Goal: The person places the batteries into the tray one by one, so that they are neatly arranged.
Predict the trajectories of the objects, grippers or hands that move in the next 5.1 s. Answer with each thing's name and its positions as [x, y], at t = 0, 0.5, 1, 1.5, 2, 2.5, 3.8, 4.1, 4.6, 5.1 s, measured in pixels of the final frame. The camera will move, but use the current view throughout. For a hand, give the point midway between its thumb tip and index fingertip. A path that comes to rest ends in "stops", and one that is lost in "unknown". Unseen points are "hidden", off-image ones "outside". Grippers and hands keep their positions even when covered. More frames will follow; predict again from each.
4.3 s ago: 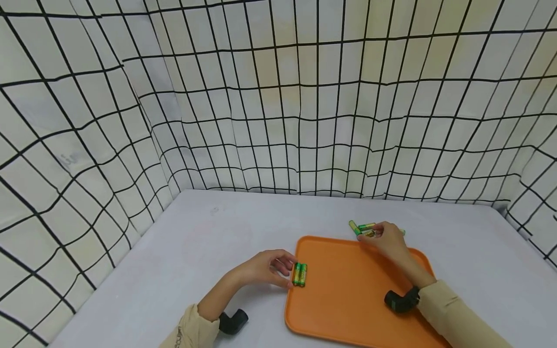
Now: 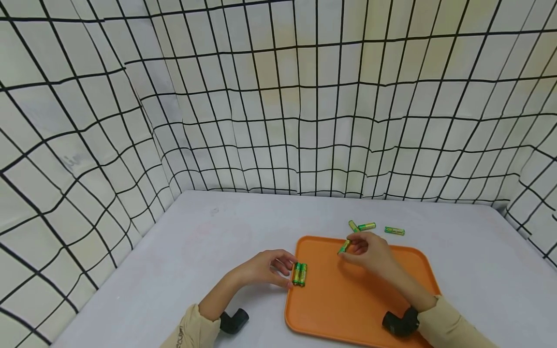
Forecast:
green and yellow battery: [345, 247] [338, 251] [329, 256] [322, 262] [318, 266] [313, 268] [309, 274] stops
right hand: [333, 246] [326, 249] [319, 255] [311, 261] [306, 265] [302, 268] [296, 274] [296, 274] [297, 272] [304, 269]

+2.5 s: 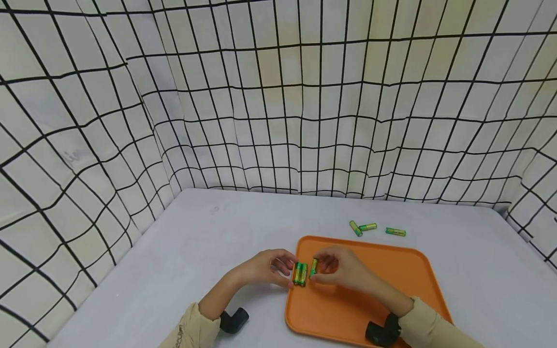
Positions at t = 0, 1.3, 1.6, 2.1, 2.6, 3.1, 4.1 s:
right hand: [302, 267] [296, 273] [296, 274] [298, 272] [304, 269] [313, 263] [340, 247]

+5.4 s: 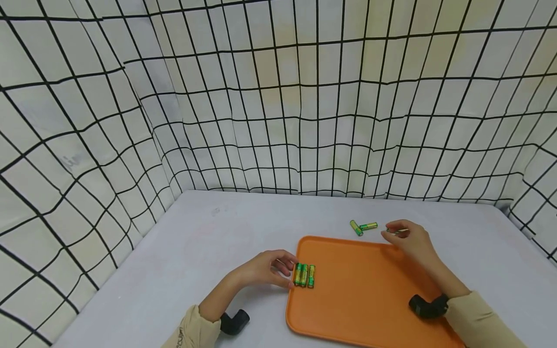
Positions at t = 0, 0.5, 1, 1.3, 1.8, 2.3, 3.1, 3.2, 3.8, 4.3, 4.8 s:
green and yellow battery: [396, 231] [396, 231] [396, 231] [396, 230] [395, 231] [394, 232] [396, 232] [396, 232] [392, 229] [387, 231] [378, 232]
right hand: [372, 229] [383, 228] [387, 230] [387, 230] [387, 233] [386, 235] [387, 235] [387, 235] [384, 233] [379, 235] [372, 236]

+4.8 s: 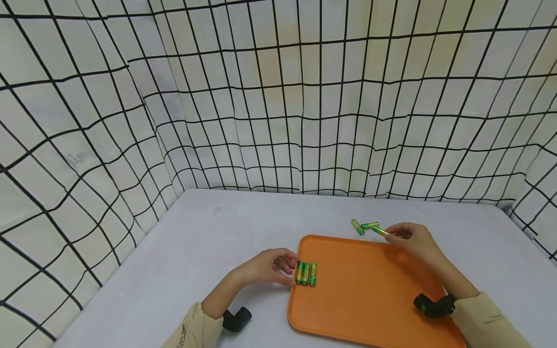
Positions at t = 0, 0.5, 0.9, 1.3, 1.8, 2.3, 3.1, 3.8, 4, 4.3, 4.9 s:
green and yellow battery: [380, 231] [370, 238] [362, 245] [353, 250] [343, 256] [334, 262] [326, 267] [324, 269] stops
right hand: [373, 235] [363, 240] [355, 247] [347, 252] [337, 258] [326, 264] [320, 267] [318, 271] [315, 272] [311, 271] [307, 270]

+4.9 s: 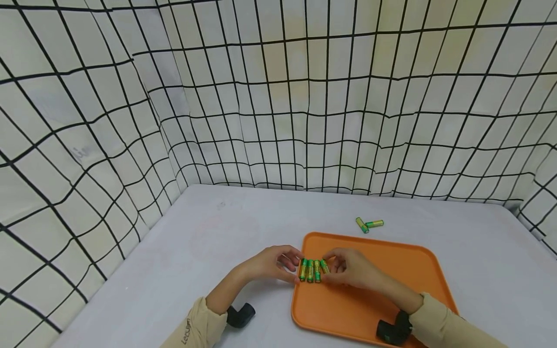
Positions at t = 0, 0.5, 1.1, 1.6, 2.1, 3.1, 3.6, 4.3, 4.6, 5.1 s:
right hand: [311, 268] [308, 269] [308, 267] [312, 265] [316, 261] [328, 249] [332, 246] [346, 234] [350, 230] [354, 226]

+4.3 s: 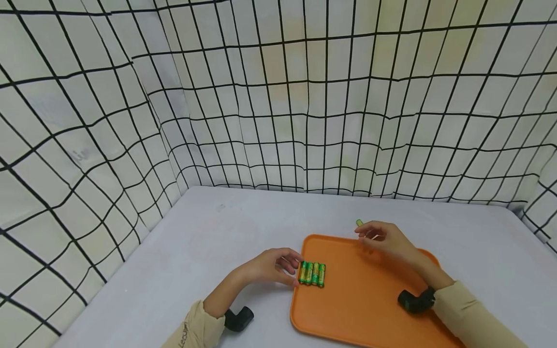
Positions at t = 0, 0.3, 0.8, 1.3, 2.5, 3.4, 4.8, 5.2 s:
green and yellow battery: [375, 226] [375, 226] [375, 226] [375, 226] [378, 228] [378, 226] [369, 237] [366, 240]
right hand: [347, 236] [351, 233] [354, 228] [361, 223] [369, 230] [370, 228] [360, 239] [357, 242]

